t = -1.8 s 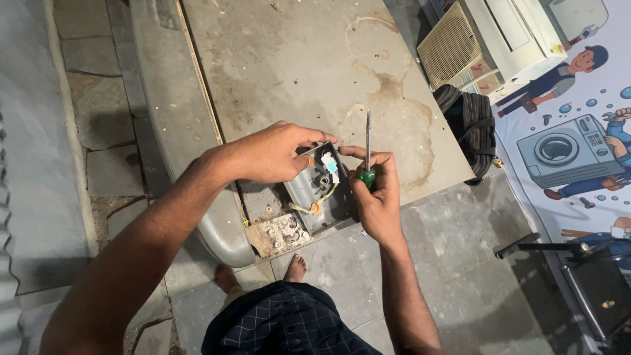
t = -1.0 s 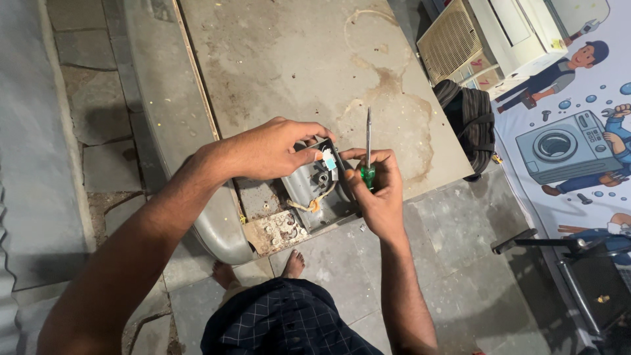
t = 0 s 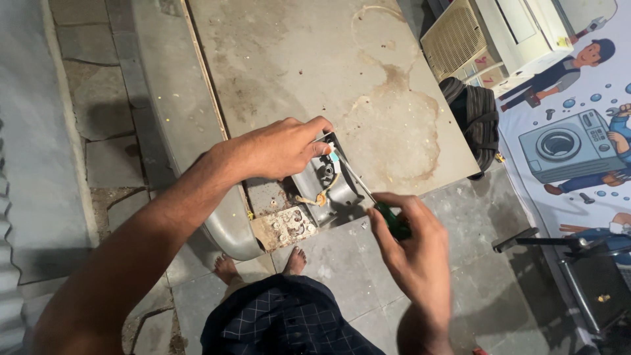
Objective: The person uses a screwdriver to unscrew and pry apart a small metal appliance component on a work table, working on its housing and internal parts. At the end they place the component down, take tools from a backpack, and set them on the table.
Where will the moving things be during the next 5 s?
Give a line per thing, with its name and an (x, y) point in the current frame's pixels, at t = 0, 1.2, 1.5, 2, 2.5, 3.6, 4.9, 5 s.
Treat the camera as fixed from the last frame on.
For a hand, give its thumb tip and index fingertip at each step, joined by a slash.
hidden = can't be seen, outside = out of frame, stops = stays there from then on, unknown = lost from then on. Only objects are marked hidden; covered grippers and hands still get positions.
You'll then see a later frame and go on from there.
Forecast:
green-handled screwdriver: (371, 196) (362, 204) (365, 204) (359, 210) (368, 202) (346, 171) (354, 169) (350, 168)
left hand: (328, 149)/(330, 130) (327, 153)/(328, 133) (332, 152)/(332, 140) (327, 151)/(324, 142) (331, 160)/(343, 141) (323, 160)/(330, 142) (322, 163)/(332, 139) (325, 162)/(336, 140)
right hand: (371, 214)/(380, 196) (367, 226)/(369, 206) (370, 226)/(372, 206) (366, 229)/(368, 209) (367, 216)/(375, 202) (335, 177)/(358, 181) (337, 179)/(357, 173) (336, 180)/(355, 172)

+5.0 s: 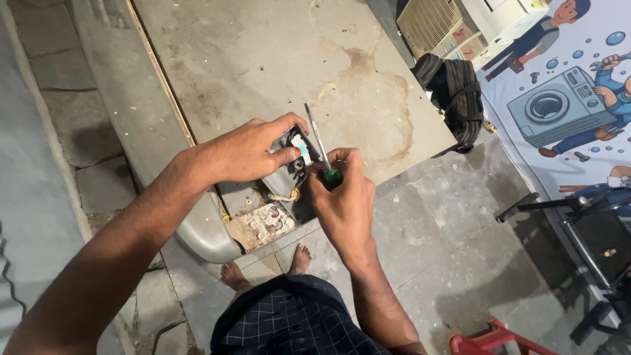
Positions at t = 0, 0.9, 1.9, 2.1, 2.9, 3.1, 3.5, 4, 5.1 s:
green-handled screwdriver: (324, 156) (323, 156) (355, 186) (347, 192) (341, 177) (342, 170) (354, 171) (354, 190) (336, 184)
left hand: (298, 154)/(308, 131) (302, 171)/(306, 125) (304, 173)/(293, 130) (303, 173)/(292, 124) (302, 164)/(279, 133) (303, 162)/(280, 132) (302, 159)/(281, 129) (297, 152)/(290, 131) (294, 147)/(287, 135)
right hand: (312, 170)/(330, 160) (313, 171)/(342, 146) (355, 206)/(355, 180) (355, 214)/(352, 185) (355, 193)/(341, 169) (360, 187)/(341, 166) (371, 187)/(357, 165) (363, 201)/(355, 180) (351, 206)/(342, 185)

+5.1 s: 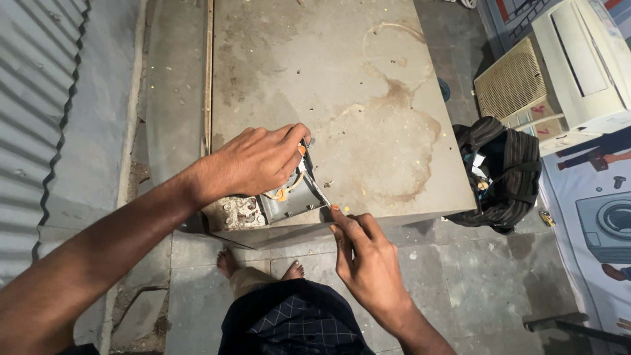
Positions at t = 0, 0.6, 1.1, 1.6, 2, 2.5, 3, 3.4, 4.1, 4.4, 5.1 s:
left hand: (299, 154)/(298, 141) (297, 149)/(300, 135) (300, 149)/(302, 140) (284, 137)/(292, 131) (288, 147)/(300, 135) (289, 145)/(303, 137) (288, 146)/(304, 137) (287, 148)/(299, 141) (290, 149)/(301, 140) (292, 152)/(304, 144) (293, 153)/(305, 147)
right hand: (336, 232)/(333, 207) (336, 223)/(331, 200) (344, 233)/(341, 208) (331, 228)/(331, 202) (329, 224)/(328, 197) (327, 224)/(326, 199) (326, 223)/(326, 198) (328, 220)/(325, 198) (333, 219)/(332, 194) (336, 224)/(334, 201) (339, 225)/(335, 204)

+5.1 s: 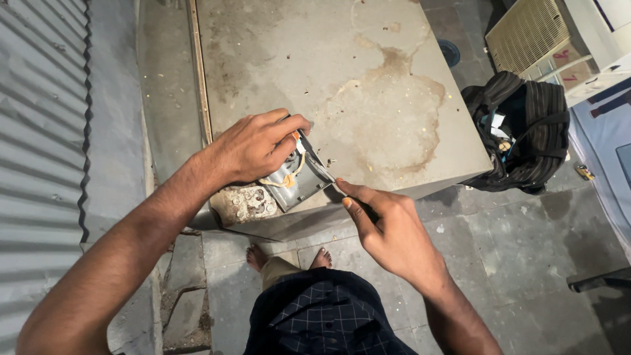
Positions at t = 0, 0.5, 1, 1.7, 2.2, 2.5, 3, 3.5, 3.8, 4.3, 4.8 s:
green-handled screwdriver: (335, 184) (331, 184) (337, 191) (337, 191) (335, 194) (334, 190) (341, 194) (340, 194) (339, 195) (334, 195) (340, 200)
gray appliance housing with wired switch: (295, 172) (295, 170) (297, 172) (298, 172) (298, 175) (296, 174) (298, 177) (297, 178) (297, 179) (298, 183) (301, 184)
left hand: (293, 139)/(304, 131) (293, 138)/(306, 127) (297, 140)/(307, 131) (298, 143)/(308, 133) (298, 148)/(308, 137) (299, 143)/(308, 133) (301, 166)/(311, 143) (301, 167)/(310, 145) stops
right hand: (348, 204)/(342, 183) (342, 203)/(336, 181) (345, 209)/(340, 184) (347, 208)/(340, 186) (346, 212)/(339, 189) (342, 200)/(337, 178) (352, 211)/(348, 191) (352, 213)/(347, 194) (351, 213)/(345, 194) (346, 219)/(342, 197) (354, 221)/(348, 201)

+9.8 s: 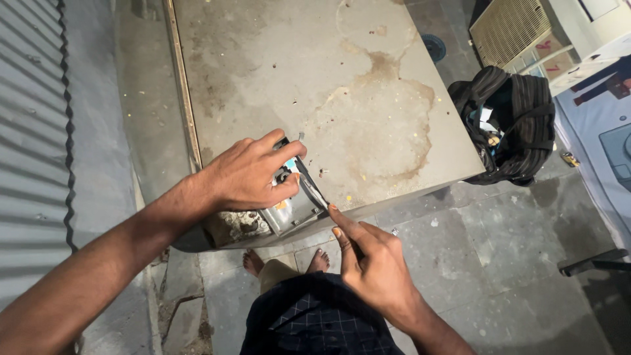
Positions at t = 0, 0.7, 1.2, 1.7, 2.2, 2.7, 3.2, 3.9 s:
green-handled screwdriver: (326, 209) (382, 173) (354, 142) (355, 144) stops
gray appliance housing with wired switch: (290, 192) (288, 180) (288, 186) (288, 188) (291, 175) (288, 168) (283, 181) (288, 173)
left hand: (294, 181)/(301, 155) (288, 155)/(301, 121) (299, 171)/(301, 144) (299, 173)/(299, 144) (277, 137)/(288, 139) (288, 125)/(291, 120) (290, 142)/(289, 135) (293, 127)/(292, 127)
right hand: (339, 236)/(333, 207) (381, 192)/(382, 168) (373, 149)/(365, 130) (373, 154)/(367, 135) (338, 164)/(336, 148) (314, 173)/(306, 146) (308, 171)/(304, 157) (326, 167)/(331, 168)

